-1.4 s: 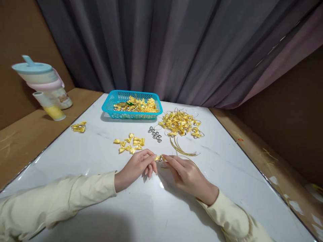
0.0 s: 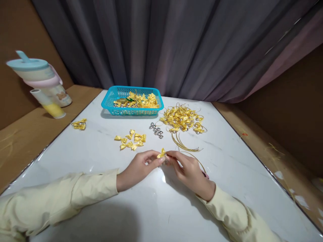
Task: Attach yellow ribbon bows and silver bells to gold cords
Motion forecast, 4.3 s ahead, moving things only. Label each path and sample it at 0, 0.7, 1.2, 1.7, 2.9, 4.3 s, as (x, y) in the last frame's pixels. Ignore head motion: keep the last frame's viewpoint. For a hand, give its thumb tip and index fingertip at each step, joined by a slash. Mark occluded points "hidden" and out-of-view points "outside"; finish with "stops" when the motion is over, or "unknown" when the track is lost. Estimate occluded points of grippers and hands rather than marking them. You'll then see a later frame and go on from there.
yellow ribbon bow with silver bell: (162, 155) (167, 162) (170, 170) (173, 176) (164, 155) (167, 160)
thin gold cord: (201, 165) (179, 151) (181, 152) (180, 153) (199, 162) hidden
left hand: (164, 158)/(165, 162) (164, 161)/(162, 169) (167, 166)/(164, 175) (169, 173)/(166, 184) (160, 158)/(159, 161) (164, 158)/(162, 159)
right hand: (170, 158)/(165, 158) (196, 131)/(192, 130) (199, 132)/(198, 131) (194, 135)/(193, 132) (161, 162)/(163, 165) (170, 154)/(168, 162)

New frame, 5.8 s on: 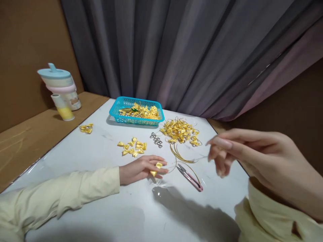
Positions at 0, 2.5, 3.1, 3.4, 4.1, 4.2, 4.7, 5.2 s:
yellow ribbon bow with silver bell: (156, 169) (159, 188) (159, 188) (159, 188) (150, 185) (152, 183) (153, 181) (157, 188)
left hand: (162, 170)/(167, 162) (203, 105)/(204, 108) (182, 111)/(190, 120) (162, 158)/(166, 157) (148, 176)/(148, 175) (150, 184)/(146, 177) (151, 182)/(148, 185) (148, 191)/(151, 188)

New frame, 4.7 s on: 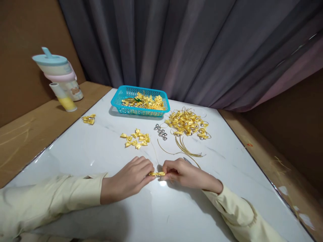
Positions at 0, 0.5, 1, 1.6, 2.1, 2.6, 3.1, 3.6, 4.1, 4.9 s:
yellow ribbon bow with silver bell: (157, 174) (161, 182) (160, 174) (158, 174) (159, 170) (160, 165) (159, 165) (157, 168) stops
left hand: (154, 175)/(151, 177) (151, 185)/(154, 181) (150, 179)/(154, 176) (156, 179)/(157, 176) (158, 171)/(157, 178) (156, 166)/(154, 178) (154, 159)/(152, 172) (155, 164)/(153, 174) (154, 167)/(152, 175) (151, 170)/(154, 175)
right hand: (163, 177)/(165, 179) (160, 163)/(163, 167) (162, 176)/(168, 186) (163, 178)/(165, 182) (161, 181)/(161, 170) (165, 164)/(159, 173) (164, 163)/(161, 175) (163, 163)/(159, 176) (161, 166)/(160, 177) (162, 166)/(161, 175)

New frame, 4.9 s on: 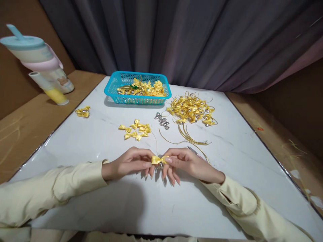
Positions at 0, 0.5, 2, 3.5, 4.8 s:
yellow ribbon bow with silver bell: (159, 161) (164, 158) (168, 170) (177, 158) (165, 139)
left hand: (153, 164)/(156, 168) (147, 153)/(152, 156) (176, 174)/(178, 162) (175, 154)/(173, 165) (168, 136)/(169, 140)
right hand: (165, 159)/(164, 168) (178, 166)/(168, 157) (173, 164)/(164, 158) (184, 161)/(182, 166) (176, 170)/(178, 178)

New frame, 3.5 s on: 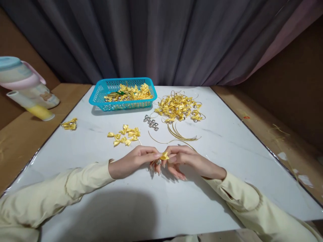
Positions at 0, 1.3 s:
yellow ribbon bow with silver bell: (163, 157) (152, 140)
left hand: (161, 154)/(160, 165) (153, 137)/(156, 141)
right hand: (169, 160)/(167, 165) (161, 170)/(166, 177)

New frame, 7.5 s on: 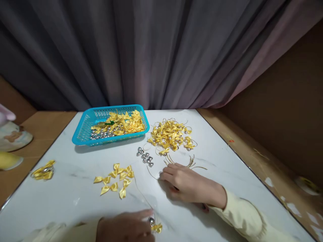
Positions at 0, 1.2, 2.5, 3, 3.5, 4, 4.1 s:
thin gold cord: (156, 178) (187, 166) stops
right hand: (170, 185)/(166, 185) (156, 187)/(151, 185) (150, 182)/(147, 183) (153, 171)/(154, 167) (154, 168)/(157, 156) (154, 170)/(155, 159) (156, 170)/(155, 159)

